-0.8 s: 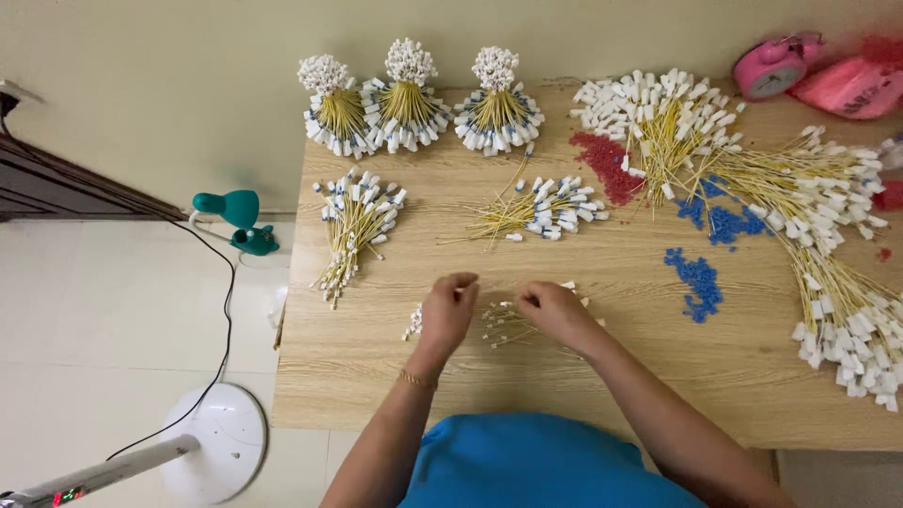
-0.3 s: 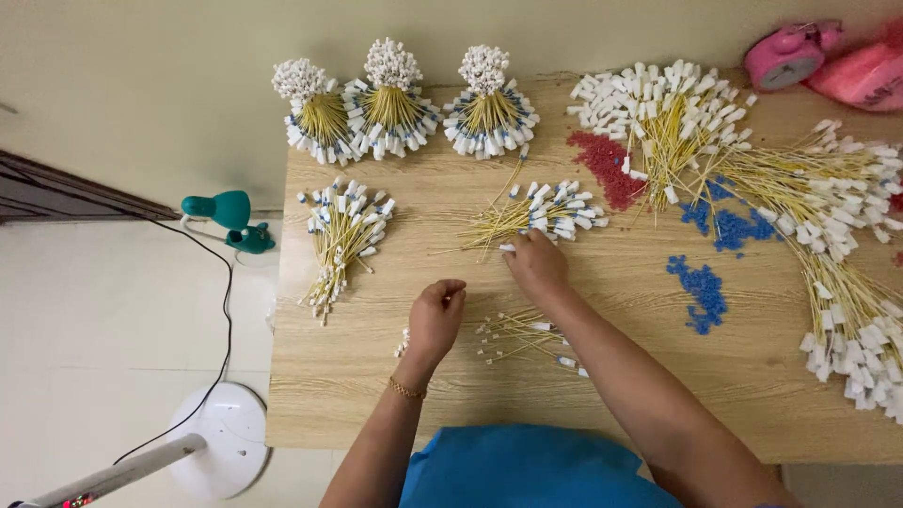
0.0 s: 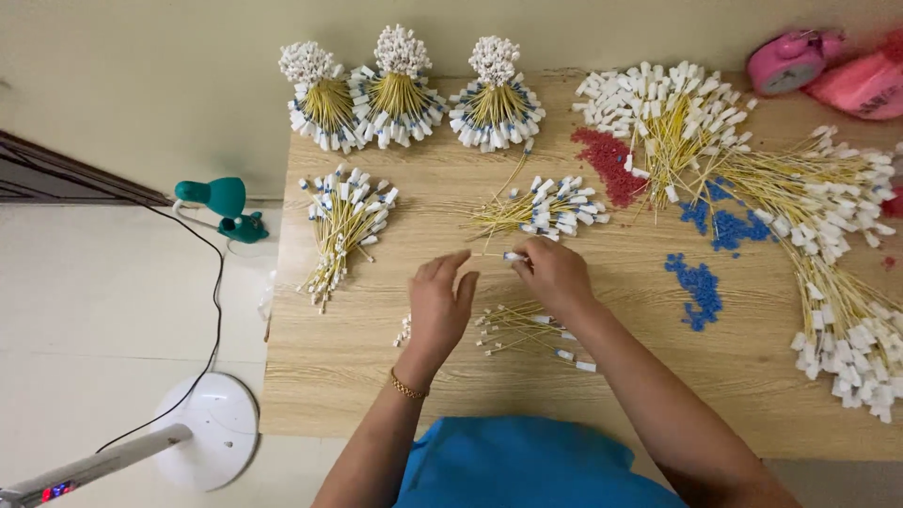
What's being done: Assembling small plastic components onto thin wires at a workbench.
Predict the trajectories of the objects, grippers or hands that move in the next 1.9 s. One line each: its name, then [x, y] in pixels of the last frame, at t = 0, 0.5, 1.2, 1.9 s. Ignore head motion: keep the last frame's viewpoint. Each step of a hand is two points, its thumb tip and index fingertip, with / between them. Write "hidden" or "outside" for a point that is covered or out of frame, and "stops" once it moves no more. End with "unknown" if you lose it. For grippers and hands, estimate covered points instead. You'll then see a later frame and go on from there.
thin yellow wire with white and blue connector: [498, 255] [528, 271] [485, 304] [493, 299]
left hand: [474, 274]/[467, 256] [477, 276]/[480, 280] [484, 295]/[483, 296] [478, 288]/[484, 283]
right hand: [512, 262]/[520, 255] [570, 274]/[575, 259] [493, 299]/[492, 286] [505, 295]/[508, 291]

